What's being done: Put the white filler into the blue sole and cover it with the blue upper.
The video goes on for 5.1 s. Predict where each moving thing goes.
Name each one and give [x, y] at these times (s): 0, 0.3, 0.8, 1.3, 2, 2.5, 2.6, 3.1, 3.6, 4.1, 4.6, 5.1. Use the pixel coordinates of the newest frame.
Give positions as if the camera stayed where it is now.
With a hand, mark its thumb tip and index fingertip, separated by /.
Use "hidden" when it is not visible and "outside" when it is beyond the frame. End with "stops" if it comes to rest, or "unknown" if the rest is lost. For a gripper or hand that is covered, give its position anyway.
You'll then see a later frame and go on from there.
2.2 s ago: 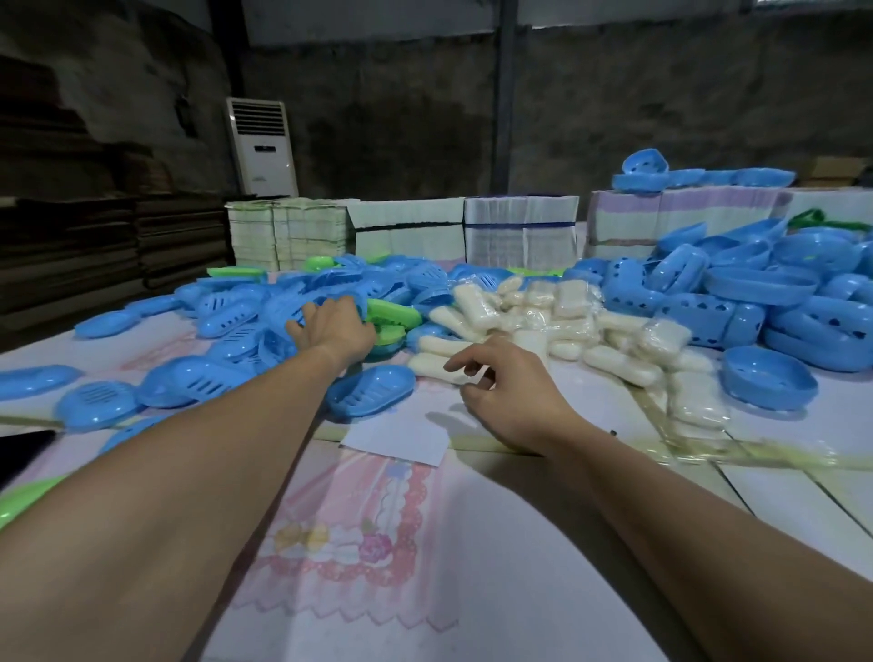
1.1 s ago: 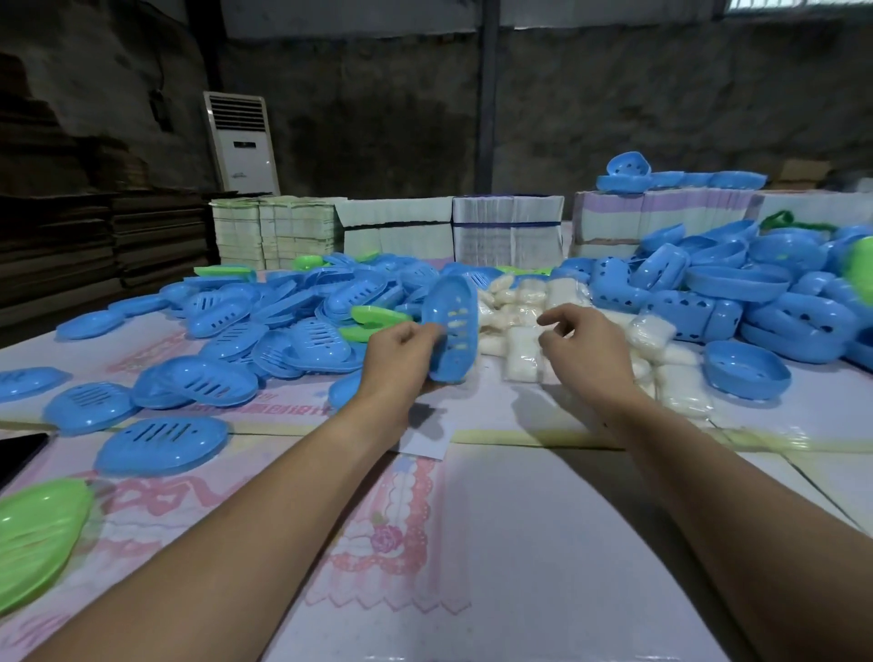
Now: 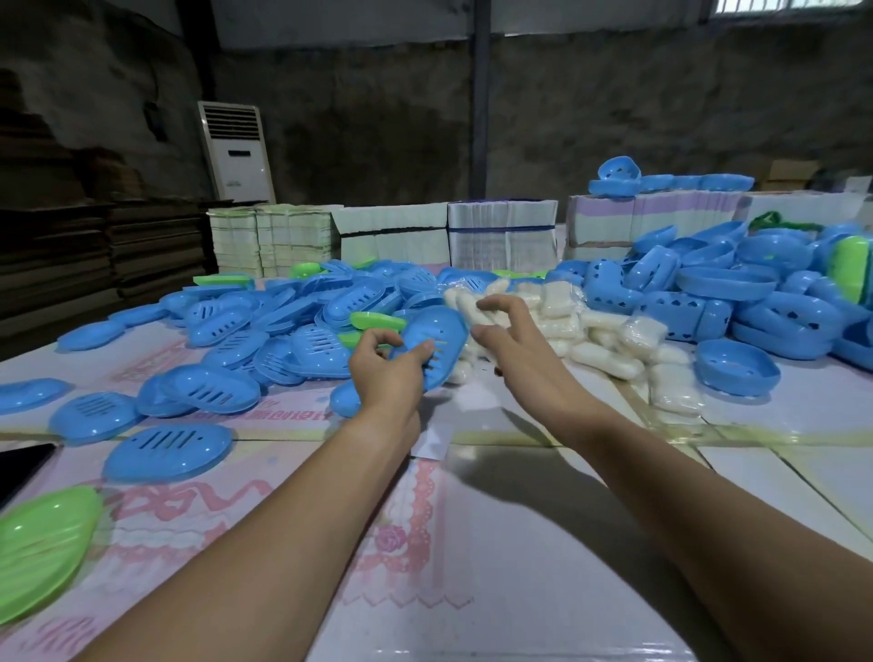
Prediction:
blue slotted sole: [431, 344] [452, 355] [452, 357] [459, 343] [479, 335] [478, 331] [479, 333] [471, 360] [484, 363] [499, 368] [493, 367] [507, 364]
white wrapped filler: [480, 314] [487, 325] [474, 355] [475, 342] [487, 325] [479, 320] [480, 321] [474, 349] [488, 353] [506, 361] [496, 359] [513, 361]
blue perforated upper: [737, 369] [737, 369] [737, 369] [737, 369] [737, 369] [737, 369] [737, 369] [737, 369] [722, 351] [635, 313] [560, 334] [545, 345]
left hand: [433, 343]/[402, 346] [457, 360]/[453, 339] [443, 329]/[470, 336] [439, 329]/[478, 324] [468, 324]/[492, 323] [476, 330]/[475, 303] [476, 332]/[476, 303] [453, 321]/[487, 328] [459, 325]/[494, 335] [475, 325]/[510, 336] [471, 329]/[518, 327] [496, 326]/[502, 313]
right hand: [478, 325]/[474, 305] [476, 334]/[475, 314] [463, 350]/[472, 339] [455, 347]/[472, 328] [483, 315]/[479, 325] [491, 325]/[480, 307] [490, 325]/[478, 309] [549, 309]/[537, 286] [698, 357]/[701, 339] [604, 346]/[595, 301] [537, 333]/[537, 275] [515, 352]/[518, 292]

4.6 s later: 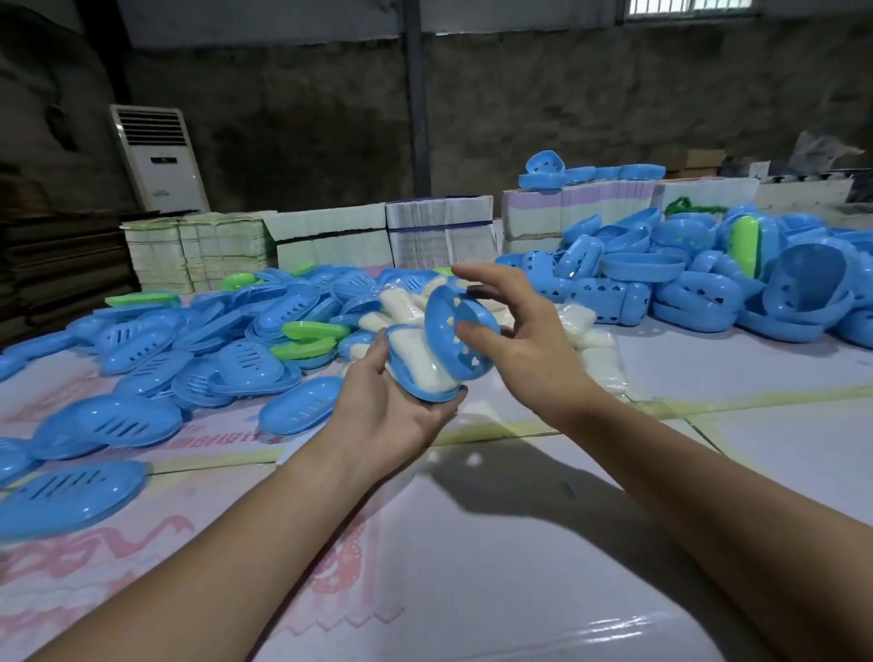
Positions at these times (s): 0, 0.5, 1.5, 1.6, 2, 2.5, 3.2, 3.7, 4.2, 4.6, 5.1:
blue slotted sole: [419, 369] [431, 365] [420, 357] [421, 357] [434, 360] [448, 359] [802, 375] outside outside outside hidden
blue perforated upper: [460, 332] [455, 343] [436, 351] [435, 350] [442, 357] [455, 355] [806, 366] outside outside outside hidden
left hand: [399, 331]/[446, 325] [421, 327]/[431, 312] [417, 323]/[412, 299] [419, 325]/[423, 302] [435, 335]/[431, 306] [450, 331]/[446, 302] [416, 309]/[440, 315] unknown
right hand: [460, 330]/[451, 272] [441, 351]/[439, 290] [440, 380]/[439, 288] [441, 383]/[437, 286] [452, 385]/[437, 298] [444, 359]/[440, 288] [770, 385]/[782, 347] outside [754, 318]/[755, 298] [453, 308]/[441, 299] [411, 372]/[394, 364]

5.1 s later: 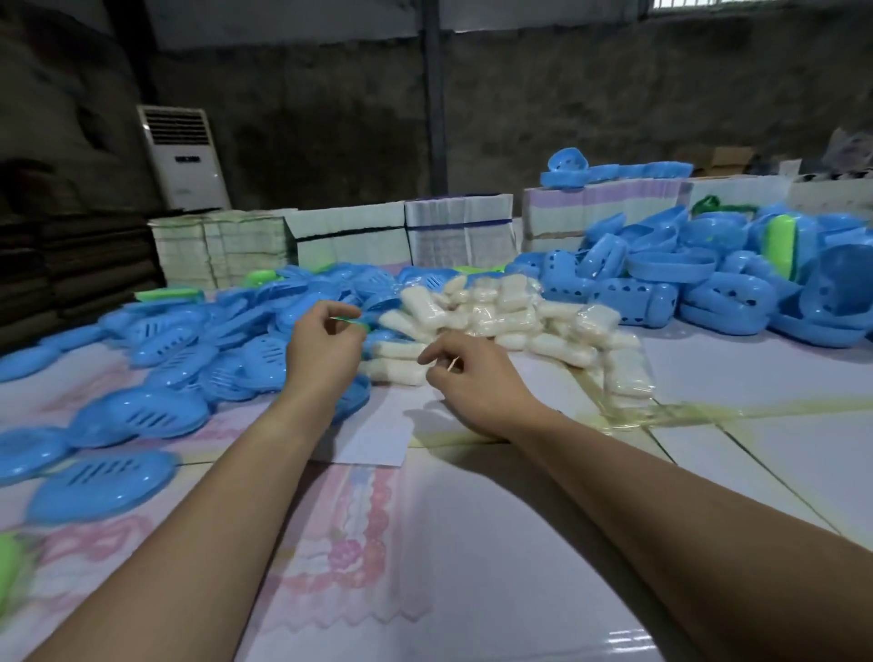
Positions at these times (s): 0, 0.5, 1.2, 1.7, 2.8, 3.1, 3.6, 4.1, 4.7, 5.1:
blue slotted sole: [267, 362] [250, 363] [310, 314] [422, 336] [415, 350] [432, 358] [444, 370] [439, 356] [450, 350] [457, 352]
white wrapped filler: [562, 351] [562, 351] [562, 351] [562, 351] [495, 327] [472, 319] [454, 368] [445, 347] [456, 343] [461, 347]
blue perforated upper: [671, 266] [671, 266] [671, 266] [671, 266] [671, 266] [671, 266] [671, 266] [671, 266] [674, 266] [629, 267]
left hand: [358, 332]/[364, 316] [313, 365]/[276, 350] [258, 292]/[272, 281] [394, 343]/[406, 345] [394, 312]/[444, 329] [411, 322]/[444, 337] [431, 328]/[436, 315] [417, 318]/[456, 334] [426, 320]/[468, 325] [434, 317]/[477, 328]
right hand: [432, 370]/[415, 362] [420, 380]/[401, 374] [420, 373]/[405, 365] [457, 349]/[446, 349] [500, 350]/[519, 326] [469, 298]/[484, 260] [436, 332]/[444, 330] [466, 309]/[455, 322] [614, 302]/[641, 251] [619, 294]/[630, 298]

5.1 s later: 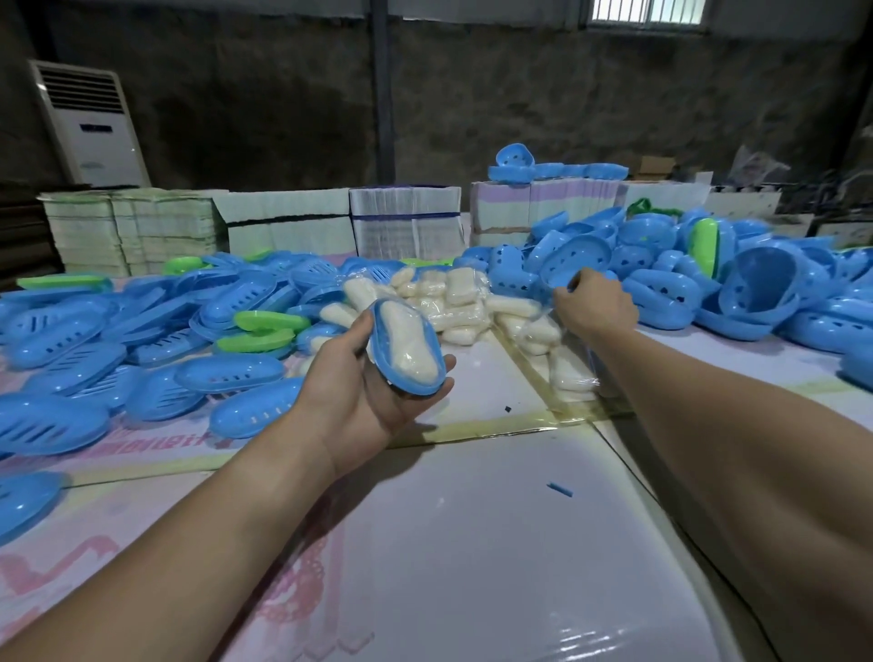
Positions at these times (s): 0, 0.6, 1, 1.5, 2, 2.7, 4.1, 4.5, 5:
blue slotted sole: [405, 349] [380, 360] [385, 359] [384, 341] [400, 344] [409, 344] [783, 359] [815, 359] [863, 381]
white wrapped filler: [409, 343] [382, 353] [386, 351] hidden hidden hidden hidden hidden hidden
blue perforated upper: [574, 263] [422, 308] [406, 315] [412, 332] [417, 340] [417, 338] [789, 351] [820, 350] [867, 367]
left hand: [380, 311]/[427, 323] [362, 310]/[408, 322] [362, 313]/[376, 302] [378, 310]/[354, 288] [402, 316]/[390, 292] [404, 315]/[391, 287] unknown
right hand: [565, 289]/[576, 293] [454, 335]/[458, 286] [420, 303]/[400, 282] [414, 309]/[416, 282] [415, 314]/[413, 285] [408, 322]/[404, 284] [764, 365]/[800, 337] [817, 369]/[835, 351] [723, 319]/[733, 308]

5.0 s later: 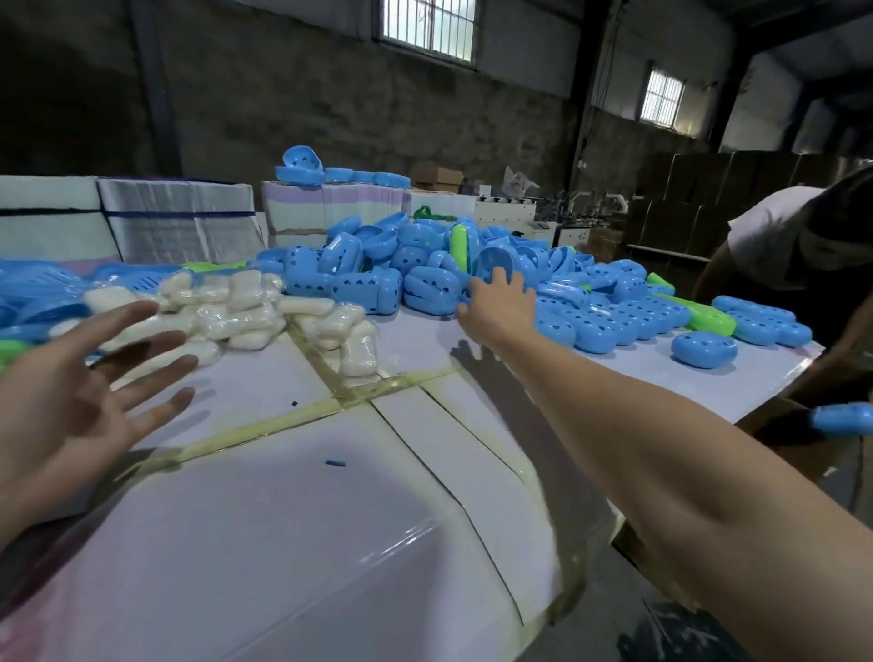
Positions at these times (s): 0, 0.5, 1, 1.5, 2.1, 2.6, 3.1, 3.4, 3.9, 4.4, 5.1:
blue slotted sole: outside outside outside outside outside outside [46, 372] [72, 381] [94, 382] [98, 387] [89, 388]
white wrapped filler: [338, 322] [338, 322] [338, 322] [338, 322] [338, 322] [338, 322] [338, 322] [313, 326] [262, 334] [192, 345] [107, 375]
right hand: [466, 302]/[474, 294] [161, 309]/[148, 316] [150, 347]/[134, 349] [123, 373]/[107, 369] [133, 363]/[119, 358] [123, 351]/[108, 350] [210, 331]/[210, 312] [304, 341]/[321, 326] [294, 340]/[302, 338] [213, 329]/[222, 314] [107, 369]/[100, 346]

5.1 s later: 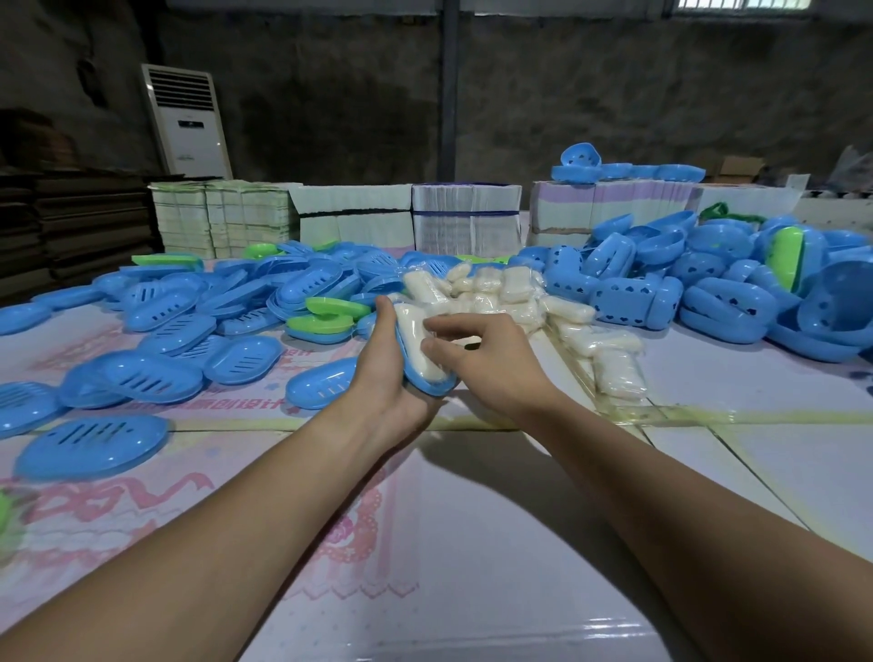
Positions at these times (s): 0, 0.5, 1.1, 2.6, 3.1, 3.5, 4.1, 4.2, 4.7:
blue slotted sole: [423, 354] [432, 351] [443, 359] [442, 374] [428, 371] [430, 356] [431, 370] [429, 369] [425, 354]
white wrapped filler: [424, 344] [432, 342] [447, 350] [443, 365] [439, 366] [436, 366] [431, 367] [426, 367] hidden
blue perforated upper: [663, 303] [663, 303] [664, 291] [445, 316] [436, 346] [436, 344] [447, 342] [439, 344] [434, 347]
left hand: [386, 286]/[448, 308] [395, 285]/[454, 312] [456, 323]/[468, 324] [452, 320]/[470, 320] [398, 294]/[448, 319] [399, 290]/[447, 309] [410, 289]/[451, 309] [407, 286]/[453, 310] [401, 282]/[453, 312]
right hand: [426, 339]/[423, 319] [479, 302]/[468, 293] [637, 321]/[653, 298] [450, 308]/[458, 292] [430, 344]/[438, 282] [438, 343]/[446, 274] [439, 330]/[447, 280] [433, 332]/[445, 281] [423, 345]/[444, 286]

